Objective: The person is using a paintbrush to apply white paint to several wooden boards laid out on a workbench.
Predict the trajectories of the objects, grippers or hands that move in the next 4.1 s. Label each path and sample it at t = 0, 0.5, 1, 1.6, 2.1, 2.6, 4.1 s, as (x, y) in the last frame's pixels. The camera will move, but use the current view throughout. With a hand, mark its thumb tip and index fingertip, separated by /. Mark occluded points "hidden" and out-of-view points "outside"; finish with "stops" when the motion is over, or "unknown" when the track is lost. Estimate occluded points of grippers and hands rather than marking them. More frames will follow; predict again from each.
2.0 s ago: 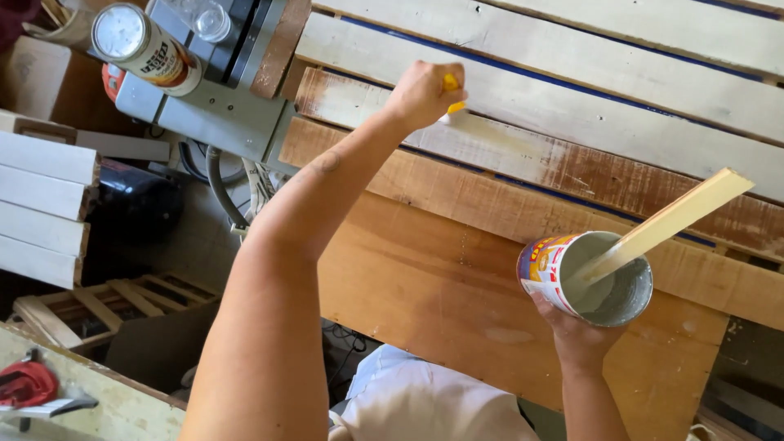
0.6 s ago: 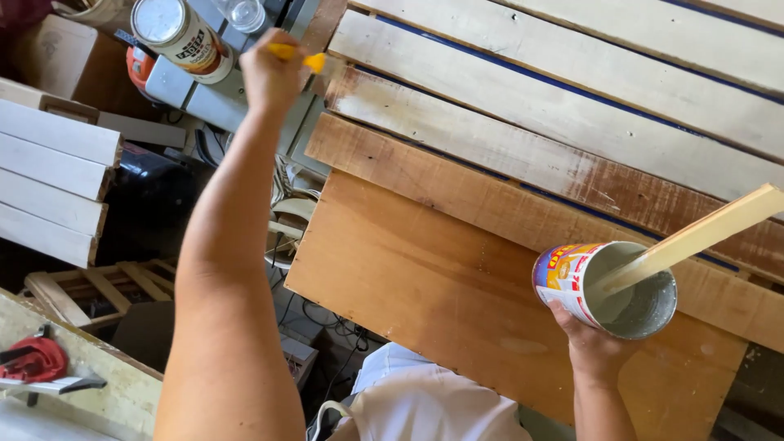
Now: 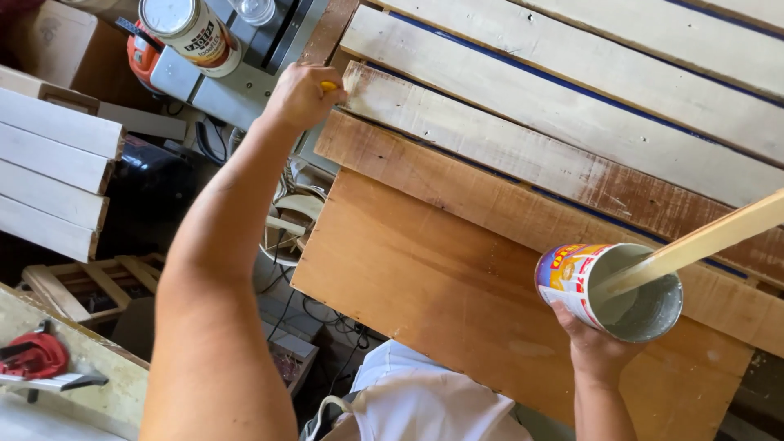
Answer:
yellow-handled paintbrush: (334, 87) (349, 60) (396, 66) (421, 71) (338, 74) (326, 110) (395, 72)
left hand: (341, 89)/(342, 91) (348, 43)/(343, 46) (399, 50)/(394, 55) (419, 67)/(419, 67) (338, 74)/(341, 75) (326, 107)/(328, 110) (402, 69)/(398, 68)

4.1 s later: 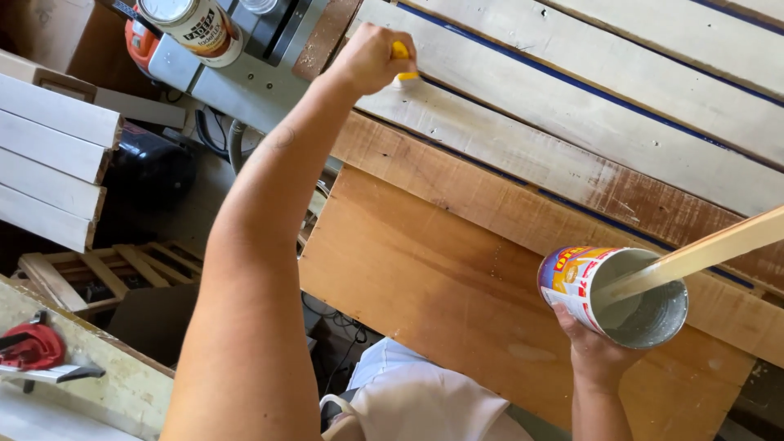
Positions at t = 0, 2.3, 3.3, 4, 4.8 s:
yellow-handled paintbrush: (403, 64) outside outside (654, 209) (580, 159)
open paint can with wooden stir stick: (615, 295) outside outside outside outside
left hand: (410, 61)/(407, 60) outside outside (656, 191)/(647, 197) (598, 142)/(584, 145)
right hand: (563, 302)/(649, 283) (721, 426)/outside (726, 381)/outside (759, 375)/outside outside

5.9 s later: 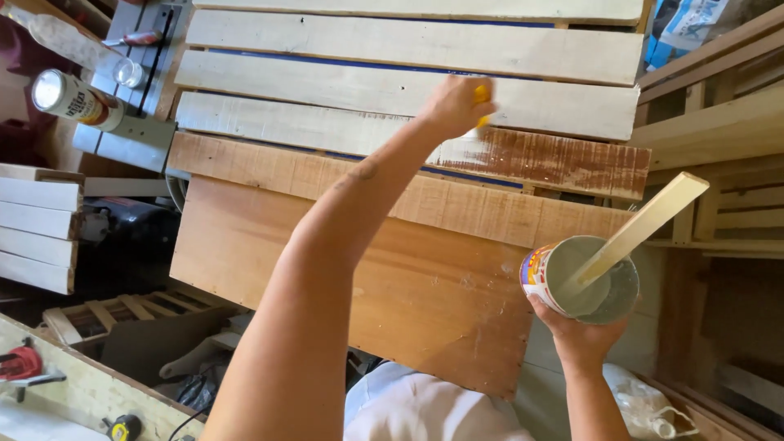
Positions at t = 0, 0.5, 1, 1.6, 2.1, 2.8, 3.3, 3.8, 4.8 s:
yellow-handled paintbrush: (483, 104) (319, 86) (359, 100) (383, 103) (515, 115) (487, 151) (485, 171) (451, 166) (327, 89)
open paint can with wooden stir stick: (582, 279) (587, 288) (585, 288) (587, 291) (603, 295) (623, 294) (619, 301) (618, 305) (569, 313)
left hand: (488, 106)/(481, 107) (329, 92)/(327, 95) (360, 101)/(359, 98) (380, 84)/(377, 83) (514, 103)/(510, 106) (487, 147)/(478, 141) (488, 170)/(482, 169) (451, 167)/(451, 162) (337, 95)/(336, 94)
right hand: (536, 296)/(615, 267) (541, 301)/(623, 277) (540, 301)/(617, 274) (540, 302)/(625, 284) (557, 308)/(639, 287) (571, 314)/(653, 286) (572, 322)/(650, 289) (575, 326)/(650, 302) (519, 322)/(612, 303)

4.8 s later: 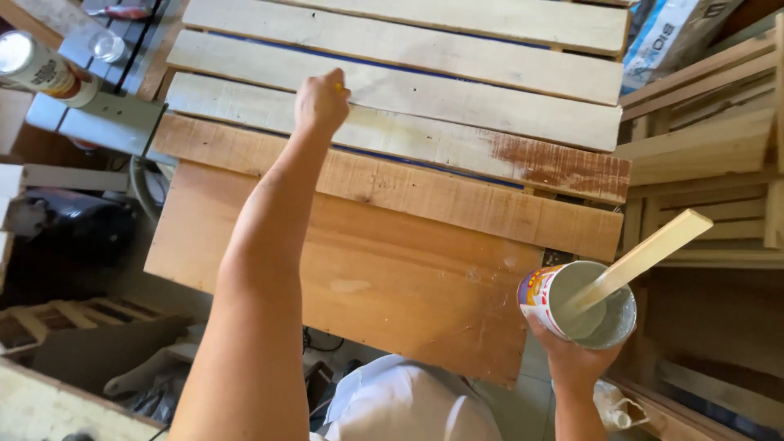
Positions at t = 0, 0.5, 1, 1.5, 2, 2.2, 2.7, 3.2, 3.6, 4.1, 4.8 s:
yellow-handled paintbrush: (339, 88) (366, 88) (476, 113) (522, 170) (425, 172) (493, 204) (636, 336) (638, 265) (563, 260) (497, 199) (481, 177)
open paint can with wooden stir stick: (579, 303) (579, 321) (592, 329) (634, 318) (658, 322) (641, 314) (606, 316) (629, 258) (616, 234) (632, 169) (689, 141)
left hand: (348, 95)/(348, 95) (370, 94)/(368, 90) (484, 111)/(478, 109) (523, 165)/(521, 165) (424, 172)/(422, 169) (485, 201)/(487, 201) (645, 334)/(638, 334) (624, 253)/(621, 261) (529, 248)/(533, 258) (478, 202)/(478, 206) (485, 180)/(491, 177)
right hand: (533, 313)/(618, 293) (530, 325)/(611, 304) (541, 336)/(630, 322) (589, 337)/(669, 314) (611, 345)/(695, 312) (612, 354)/(678, 307) (572, 348)/(641, 294) (609, 296)/(664, 228) (593, 276)/(646, 206) (601, 212)/(650, 153) (656, 179)/(719, 114)

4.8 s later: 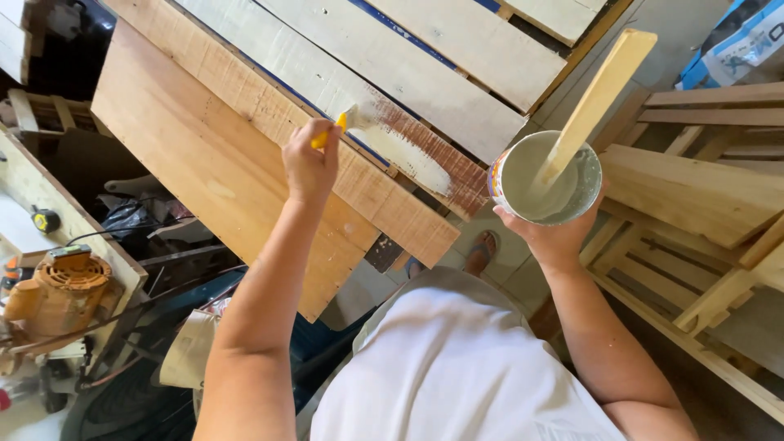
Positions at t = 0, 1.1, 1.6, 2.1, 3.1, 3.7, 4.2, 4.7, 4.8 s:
yellow-handled paintbrush: (336, 129) (380, 121) (448, 188) (444, 190) (379, 184) (437, 208) (455, 191) (475, 205) (446, 179)
open paint can with wooden stir stick: (548, 178) (563, 185) (565, 185) (573, 187) (579, 182) (583, 182) (587, 189) stops
left hand: (342, 134)/(345, 133) (376, 127)/(379, 126) (435, 198)/(449, 200) (432, 207)/(446, 206) (381, 186)/(382, 189) (438, 204)/(433, 207) (451, 183)/(444, 185) (464, 220)/(470, 224) (440, 194)/(441, 197)
right hand: (504, 203)/(584, 162) (517, 208)/(603, 166) (518, 208)/(601, 167) (527, 219)/(594, 167) (529, 206)/(620, 167) (531, 204)/(631, 170) (533, 210)/(632, 176) (537, 207)/(633, 178) (540, 207)/(633, 176)

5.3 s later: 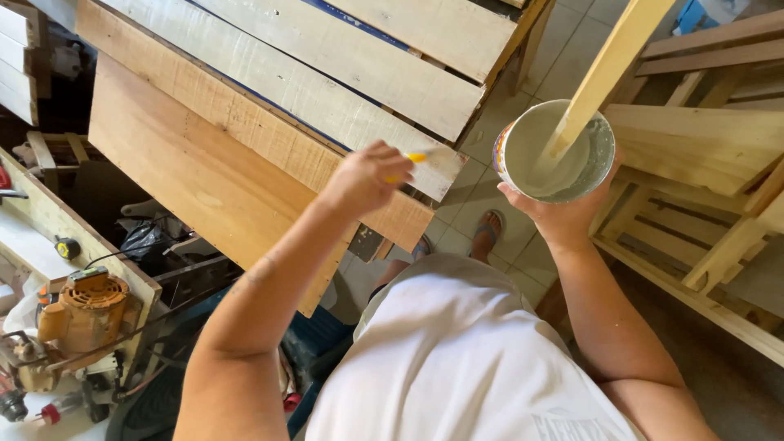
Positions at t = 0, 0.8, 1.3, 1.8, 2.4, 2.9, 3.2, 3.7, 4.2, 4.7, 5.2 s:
yellow-handled paintbrush: (414, 162) (423, 208) (421, 200) (370, 139) (338, 108) (344, 116) (440, 191) (390, 184) (298, 100) (411, 167) (322, 80)
open paint can with wooden stir stick: (556, 151) (564, 151) (560, 148) (557, 151) (558, 150) (548, 153) (547, 151) (554, 162) (547, 165) (554, 168) (567, 200)
left hand: (413, 179)/(413, 183) (425, 223)/(427, 219) (419, 201)/(419, 199) (385, 141)/(379, 144) (351, 134)/(344, 138) (351, 141)/(357, 142) (412, 203)/(433, 197) (388, 205)/(392, 199) (314, 114)/(308, 108) (403, 177)/(409, 166) (332, 102)/(341, 96)
right hand: (508, 178)/(596, 130) (514, 178)/(605, 132) (508, 177)/(598, 129) (507, 178)/(600, 130) (510, 175)/(596, 126) (503, 176)/(585, 129) (503, 179)/(587, 133) (502, 186)/(591, 139) (504, 193)/(584, 143) (510, 196)/(593, 147) (519, 225)/(612, 184)

